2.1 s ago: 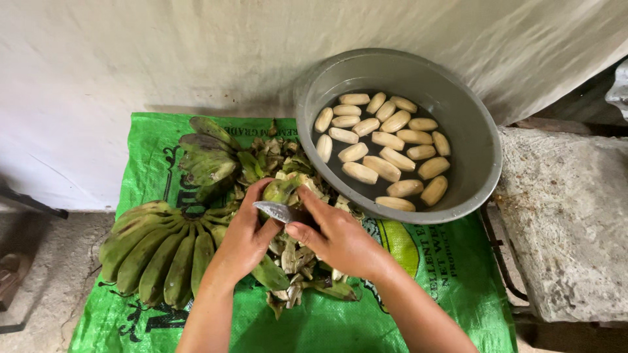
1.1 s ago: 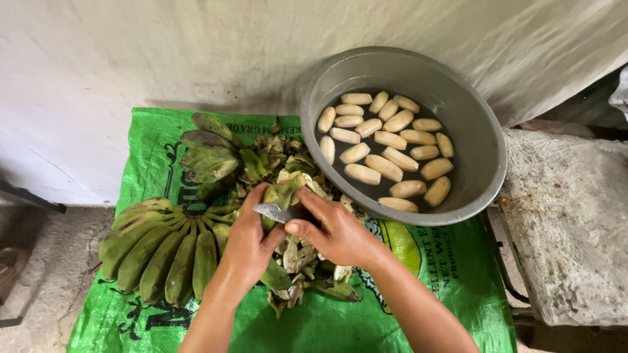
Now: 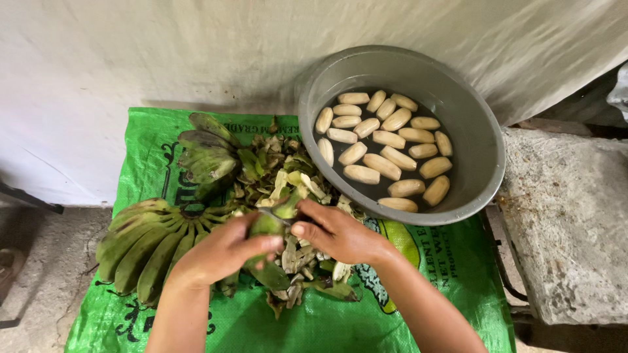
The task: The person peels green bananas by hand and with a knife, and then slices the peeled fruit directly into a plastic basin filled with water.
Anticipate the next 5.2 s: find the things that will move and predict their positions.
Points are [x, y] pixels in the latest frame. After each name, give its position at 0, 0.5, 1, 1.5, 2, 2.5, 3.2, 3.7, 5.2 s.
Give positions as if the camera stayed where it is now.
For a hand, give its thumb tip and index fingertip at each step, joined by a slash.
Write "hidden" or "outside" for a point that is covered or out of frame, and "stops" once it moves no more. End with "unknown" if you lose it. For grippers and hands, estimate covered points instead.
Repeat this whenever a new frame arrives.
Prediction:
green banana: [267, 229] [257, 245] [277, 221] [247, 198] [265, 223] [259, 195] [264, 194] [265, 192] [276, 213]
knife with yellow handle: [302, 228] [306, 237] [299, 219] [306, 213] [309, 211] [305, 199] [299, 207] stops
left hand: [277, 238]/[286, 205] [261, 241]/[275, 247] [289, 236]/[262, 206] [267, 212]/[242, 174] [252, 216]/[252, 208] [272, 207]/[260, 181] [273, 211]/[258, 170] [270, 210]/[254, 170] [275, 214]/[273, 199]
right hand: [294, 229]/[288, 219] [301, 236]/[288, 234] [288, 206]/[290, 219] [289, 188]/[290, 208] [276, 223]/[275, 202] [297, 188]/[294, 174] [279, 212]/[288, 166] [278, 207]/[288, 164] [283, 193]/[288, 184]

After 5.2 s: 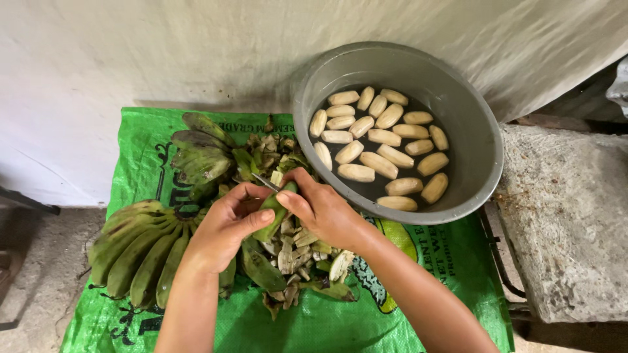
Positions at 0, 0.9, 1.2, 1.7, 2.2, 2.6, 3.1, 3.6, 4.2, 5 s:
green banana: [272, 213] [256, 191] [253, 189] [249, 182] [265, 183] [268, 186] [266, 188] [269, 189] [281, 191] [275, 188]
knife with yellow handle: [294, 202] [298, 196] [304, 202] [302, 218] [303, 227] [304, 228] [303, 225] [305, 225] [308, 209] [301, 221]
left hand: [271, 213]/[268, 198] [251, 191]/[245, 174] [246, 189]/[240, 171] [238, 183]/[237, 173] [253, 177]/[257, 174] [261, 184]/[259, 177] [259, 185]/[253, 177] [262, 188]/[258, 178] [270, 191]/[269, 181] [275, 194]/[270, 170]
right hand: [278, 193]/[283, 182] [285, 187]/[293, 175] [280, 185]/[294, 155] [291, 194]/[277, 180] [289, 211]/[281, 184] [292, 208]/[285, 192] [298, 201]/[280, 193] [297, 206]/[285, 183] [290, 196]/[297, 174] [304, 203]/[286, 173]

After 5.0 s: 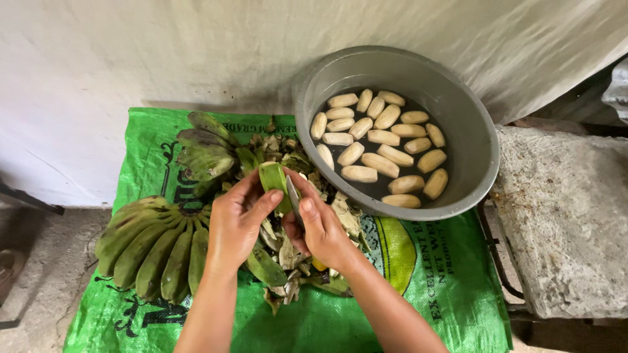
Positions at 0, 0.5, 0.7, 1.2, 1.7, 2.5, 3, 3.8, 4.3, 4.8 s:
green banana: [276, 186] [273, 185] [282, 191] [261, 180] [245, 188] [253, 183] [263, 180] [278, 191] [266, 184] [266, 185]
knife with yellow handle: [301, 218] [300, 216] [307, 215] [304, 215] [296, 229] [299, 223] [301, 215] [320, 225] [311, 232] [309, 226]
left hand: [276, 192]/[271, 169] [281, 206]/[261, 166] [286, 199]/[264, 163] [267, 189]/[250, 162] [255, 184]/[237, 162] [263, 191]/[244, 165] [275, 192]/[252, 163] [274, 194]/[274, 174] [260, 186]/[263, 165] [259, 186]/[266, 167]
right hand: [304, 199]/[286, 171] [297, 205]/[285, 175] [306, 188]/[292, 212] [288, 212]/[286, 181] [277, 235]/[278, 204] [293, 218]/[287, 202] [296, 209]/[293, 196] [324, 212]/[303, 220] [310, 235]/[305, 215] [309, 230]/[306, 208]

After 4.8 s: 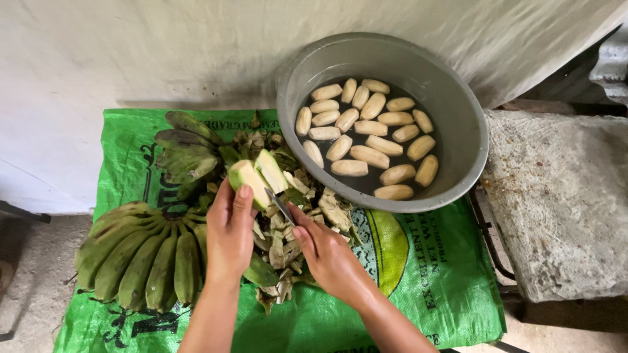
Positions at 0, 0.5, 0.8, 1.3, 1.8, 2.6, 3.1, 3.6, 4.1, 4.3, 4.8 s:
green banana: [249, 185] [258, 191] [256, 195] [259, 196] [257, 195] [254, 192] [257, 197] [256, 199] [262, 195] [260, 196] [259, 189]
knife with yellow handle: [295, 225] [297, 222] [300, 224] [297, 225] [298, 233] [292, 223] [301, 230] [305, 238] [304, 221] [305, 220] [304, 226]
left hand: [240, 186]/[249, 166] [257, 195]/[249, 171] [258, 199]/[252, 179] [257, 199]/[251, 180] [261, 206]/[252, 181] [261, 200]/[250, 177] [254, 199]/[251, 181] [252, 203]/[249, 177] [261, 199]/[255, 176] [259, 199]/[253, 176] [243, 188]/[251, 175]
right hand: [294, 230]/[292, 206] [296, 223]/[292, 205] [300, 222]/[295, 237] [296, 227]/[293, 211] [295, 217]/[281, 225] [291, 223]/[285, 205] [303, 217]/[288, 224] [306, 225]/[282, 227] [299, 221]/[297, 217] [302, 216]/[300, 205] [305, 225]/[291, 217]

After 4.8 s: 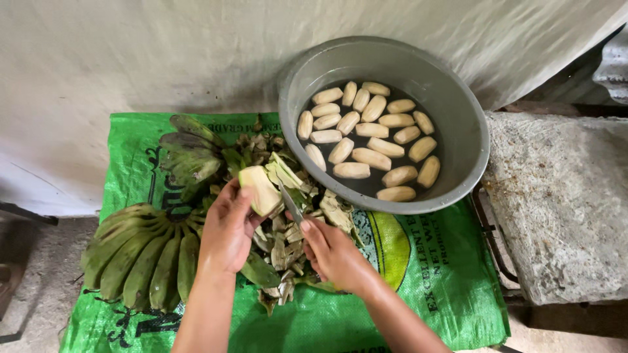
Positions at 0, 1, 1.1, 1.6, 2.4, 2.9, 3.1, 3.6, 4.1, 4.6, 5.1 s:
green banana: [259, 190] [261, 196] [262, 197] [264, 199] [264, 202] [261, 202] [256, 200] [265, 202] [269, 199] [264, 200] [262, 209]
left hand: [243, 189]/[251, 176] [258, 200]/[254, 180] [258, 200]/[254, 181] [259, 200]/[257, 182] [255, 200]/[255, 183] [269, 211]/[251, 187] [269, 210]/[251, 186] [275, 213]/[259, 188] [281, 211]/[263, 184] [277, 209]/[260, 189] [264, 205]/[260, 190]
right hand: [304, 226]/[291, 218] [299, 220]/[289, 206] [302, 220]/[290, 206] [298, 217]/[287, 209] [302, 221]/[284, 224] [293, 230]/[281, 206] [292, 230]/[280, 206] [297, 224]/[288, 205] [297, 218]/[288, 205] [297, 218]/[287, 213] [297, 211]/[301, 237]

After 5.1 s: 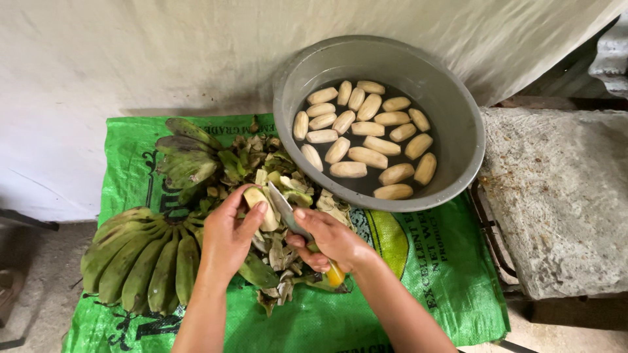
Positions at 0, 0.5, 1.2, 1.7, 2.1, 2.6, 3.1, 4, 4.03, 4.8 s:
knife with yellow handle: [302, 232] [295, 237] [289, 233] [298, 237] [302, 237] [293, 232] [290, 241] [291, 236] [291, 236] [299, 237]
left hand: [263, 204]/[258, 190] [251, 194]/[253, 185] [250, 198]/[249, 185] [245, 194]/[255, 183] [249, 201]/[245, 185] [256, 200]/[246, 179] [257, 205]/[243, 176] [266, 211]/[252, 180] [266, 212]/[252, 181] [259, 209]/[253, 183]
right hand: [295, 210]/[300, 237] [294, 220]/[279, 204] [285, 225]/[279, 204] [292, 212]/[285, 234] [297, 205]/[296, 246] [291, 223]/[294, 202] [283, 234]/[287, 210] [285, 235]/[283, 204] [285, 233]/[285, 204] [296, 224]/[299, 245]

